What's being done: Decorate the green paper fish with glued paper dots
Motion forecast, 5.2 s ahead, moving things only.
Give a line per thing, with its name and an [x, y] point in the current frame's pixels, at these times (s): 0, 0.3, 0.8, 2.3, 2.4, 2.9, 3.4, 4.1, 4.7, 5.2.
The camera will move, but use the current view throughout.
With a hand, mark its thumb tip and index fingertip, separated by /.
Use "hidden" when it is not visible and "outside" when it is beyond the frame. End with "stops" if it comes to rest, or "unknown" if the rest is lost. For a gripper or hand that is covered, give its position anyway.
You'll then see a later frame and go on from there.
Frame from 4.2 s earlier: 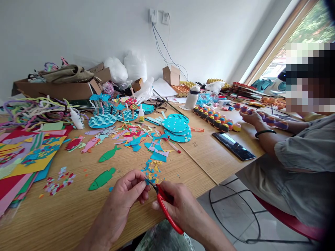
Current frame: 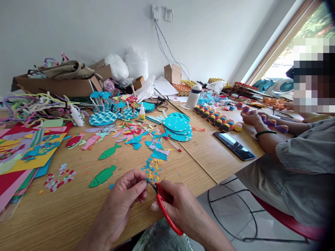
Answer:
red-handled scissors: [162, 200] [163, 200] [164, 201] [155, 179] [156, 179] [154, 181] [153, 201] [153, 199] [154, 200] [156, 200]
small blue paper piece: [147, 181] [147, 181] [147, 181] [143, 181] [142, 179] [142, 180] [135, 177] [138, 179] stops
left hand: [150, 181]/[148, 184] [150, 182]/[148, 185] [150, 181]/[146, 183] [148, 181]/[145, 186] [147, 180]/[144, 186] [147, 181]/[144, 186] [138, 177]/[137, 180] stops
right hand: [151, 204]/[166, 204] [151, 203]/[168, 204] [151, 205]/[170, 206] [147, 180]/[148, 176] [147, 179]/[149, 176] [147, 182]/[150, 180] [143, 201]/[154, 200] [141, 199]/[154, 200] [141, 200]/[157, 202] [143, 201]/[159, 203]

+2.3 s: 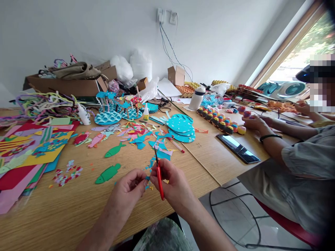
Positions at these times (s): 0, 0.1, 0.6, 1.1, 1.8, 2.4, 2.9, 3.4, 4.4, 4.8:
red-handled scissors: [159, 177] [160, 177] [159, 179] [157, 198] [157, 197] [158, 198] [160, 198] [161, 198] [168, 181] [158, 175]
small blue paper piece: [148, 178] [147, 177] [147, 178] [141, 174] [144, 176] [143, 176] [144, 176] [144, 177] [146, 177] [148, 180]
left hand: [153, 179]/[150, 184] [152, 178]/[149, 184] [152, 178]/[149, 184] [144, 175]/[143, 177] [145, 176]/[145, 177] [146, 177]/[145, 177] [146, 176]/[144, 176] [145, 176]/[143, 176] [148, 176]/[147, 173] [148, 179]/[147, 176]
right hand: [152, 178]/[153, 174] [152, 177]/[153, 174] [152, 180]/[155, 179] [148, 198]/[158, 197] [146, 196]/[159, 197] [146, 197]/[161, 200] [148, 198]/[163, 201] [149, 197]/[165, 201] [156, 181]/[161, 180] [148, 180]/[153, 176]

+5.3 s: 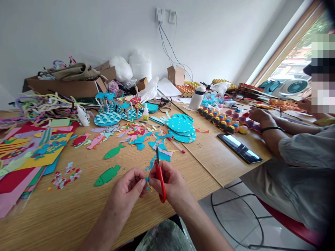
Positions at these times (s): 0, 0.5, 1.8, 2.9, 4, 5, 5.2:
red-handled scissors: [161, 178] [159, 180] [156, 198] [158, 200] [160, 201] [168, 198] [171, 185]
small blue paper piece: [147, 180] [147, 181] [140, 177] [141, 180] [140, 181] [139, 177] [142, 178]
left hand: [149, 179]/[146, 184] [148, 180]/[147, 183] [142, 177]/[141, 177] [144, 180]/[144, 181] [143, 181]/[142, 182] [142, 178]/[142, 181] [145, 180]/[142, 184]
right hand: [147, 181]/[153, 176] [149, 181]/[152, 178] [149, 198]/[158, 199] [147, 200]/[161, 202] [148, 200]/[164, 205] [159, 195]/[169, 199] [160, 186]/[164, 185]

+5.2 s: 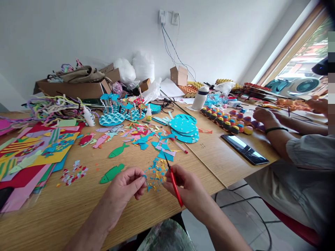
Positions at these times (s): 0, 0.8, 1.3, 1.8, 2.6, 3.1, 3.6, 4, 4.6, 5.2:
red-handled scissors: [174, 183] [161, 176] [161, 178] [162, 199] [160, 196] [162, 198] [163, 200] [164, 200] [188, 181] [191, 177]
small blue paper piece: [145, 176] [148, 178] [149, 180] [143, 175] [145, 176] [145, 176] [144, 177] [144, 178] [124, 173] [122, 185]
left hand: [149, 179]/[146, 182] [151, 177]/[149, 184] [154, 178]/[150, 186] [145, 175]/[144, 178] [147, 176]/[146, 178] [146, 177]/[146, 179] [146, 178]/[146, 179] [146, 177]/[146, 180] [126, 172]/[122, 174] [117, 183]/[120, 189]
right hand: [163, 184]/[167, 184] [148, 179]/[154, 174] [149, 179]/[153, 175] [150, 198]/[162, 198] [149, 195]/[163, 198] [150, 197]/[165, 201] [152, 197]/[167, 202] [152, 198]/[165, 204] [185, 177]/[186, 180] [189, 172]/[192, 178]

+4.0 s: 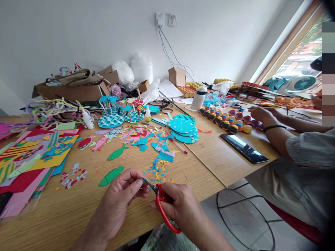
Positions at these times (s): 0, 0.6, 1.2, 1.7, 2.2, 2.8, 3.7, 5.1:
red-handled scissors: [163, 202] [187, 183] [190, 178] [195, 178] [193, 177] [182, 164] stops
small blue paper piece: [143, 180] [124, 175] [122, 187] [121, 187] [121, 187] [121, 187] hidden hidden
left hand: [145, 179]/[145, 182] [125, 174]/[122, 176] [117, 186]/[119, 192] [105, 181]/[113, 180] [113, 198]/[118, 179] [107, 220]/[121, 196] [124, 208]/[134, 190] [142, 176]/[150, 164]
right hand: [152, 200]/[166, 206] [185, 178]/[186, 181] [189, 173]/[192, 179] [193, 175]/[198, 181] [192, 170]/[195, 175] [155, 224]/[148, 198] [146, 211]/[137, 181] [167, 175]/[162, 165]

